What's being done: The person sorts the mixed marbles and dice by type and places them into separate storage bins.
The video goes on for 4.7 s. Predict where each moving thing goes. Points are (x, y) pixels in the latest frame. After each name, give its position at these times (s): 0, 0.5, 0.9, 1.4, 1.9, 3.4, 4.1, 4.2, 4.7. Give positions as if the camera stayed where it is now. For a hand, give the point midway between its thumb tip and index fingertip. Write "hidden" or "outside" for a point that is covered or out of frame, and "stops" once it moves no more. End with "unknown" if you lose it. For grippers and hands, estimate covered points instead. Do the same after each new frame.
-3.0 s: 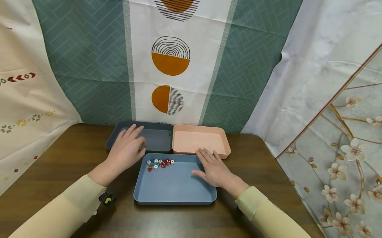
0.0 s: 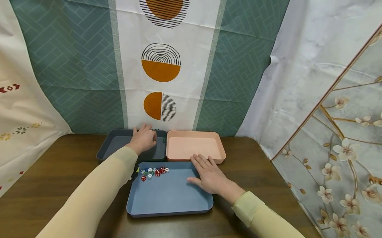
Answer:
left hand: (153, 143) (152, 140) (149, 139) (145, 143) (143, 154) (141, 176) (142, 177) (142, 177) (141, 180)

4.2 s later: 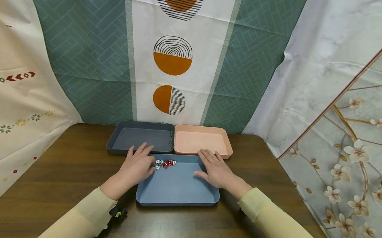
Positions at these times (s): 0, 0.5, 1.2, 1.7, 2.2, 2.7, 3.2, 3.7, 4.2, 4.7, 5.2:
green die: (153, 165) (153, 165) (153, 165) (153, 165) (154, 163) (153, 156) (153, 146) (153, 139) (154, 135) (155, 133) (155, 131)
left hand: (151, 169) (150, 172) (149, 171) (149, 171) (151, 166) (151, 158) (151, 149) (151, 141) (152, 137) (153, 135) (153, 133)

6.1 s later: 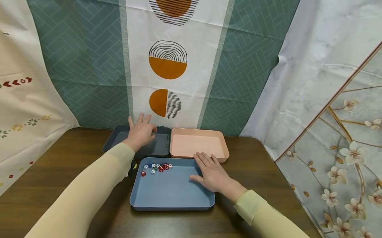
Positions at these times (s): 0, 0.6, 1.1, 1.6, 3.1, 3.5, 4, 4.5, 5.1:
green die: (155, 134) hidden hidden hidden (167, 142) stops
left hand: (152, 136) (154, 138) (155, 141) (154, 138) (146, 151) (146, 158) (146, 167) (147, 168) (147, 169)

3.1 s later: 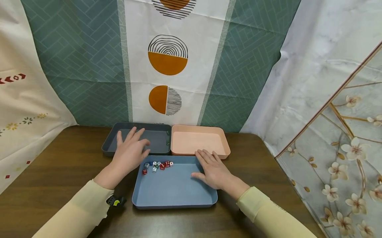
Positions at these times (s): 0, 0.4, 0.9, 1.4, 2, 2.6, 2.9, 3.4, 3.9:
left hand: (146, 150) (147, 156) (147, 165) stops

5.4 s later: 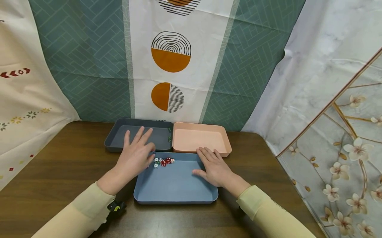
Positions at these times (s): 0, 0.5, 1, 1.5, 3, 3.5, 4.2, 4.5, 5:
blue die: (153, 153) (152, 146) (152, 138) (152, 131) hidden hidden hidden hidden hidden
left hand: (151, 155) (149, 149) (149, 140) (148, 133) (154, 137) (156, 138) (152, 133) (149, 132) (150, 143)

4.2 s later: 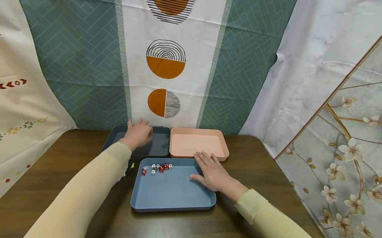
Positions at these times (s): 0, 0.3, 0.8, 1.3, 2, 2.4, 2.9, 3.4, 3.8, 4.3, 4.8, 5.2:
green die: (156, 169) (156, 169) (156, 169) (156, 169) (156, 169) (155, 169) (155, 170) (155, 171) (154, 168) (152, 162) (150, 153) (150, 149)
left hand: (148, 139) (146, 137) (147, 149) (148, 158) (151, 168) (151, 170) (152, 174) (151, 174) (151, 172) (149, 166) (147, 156) (146, 153)

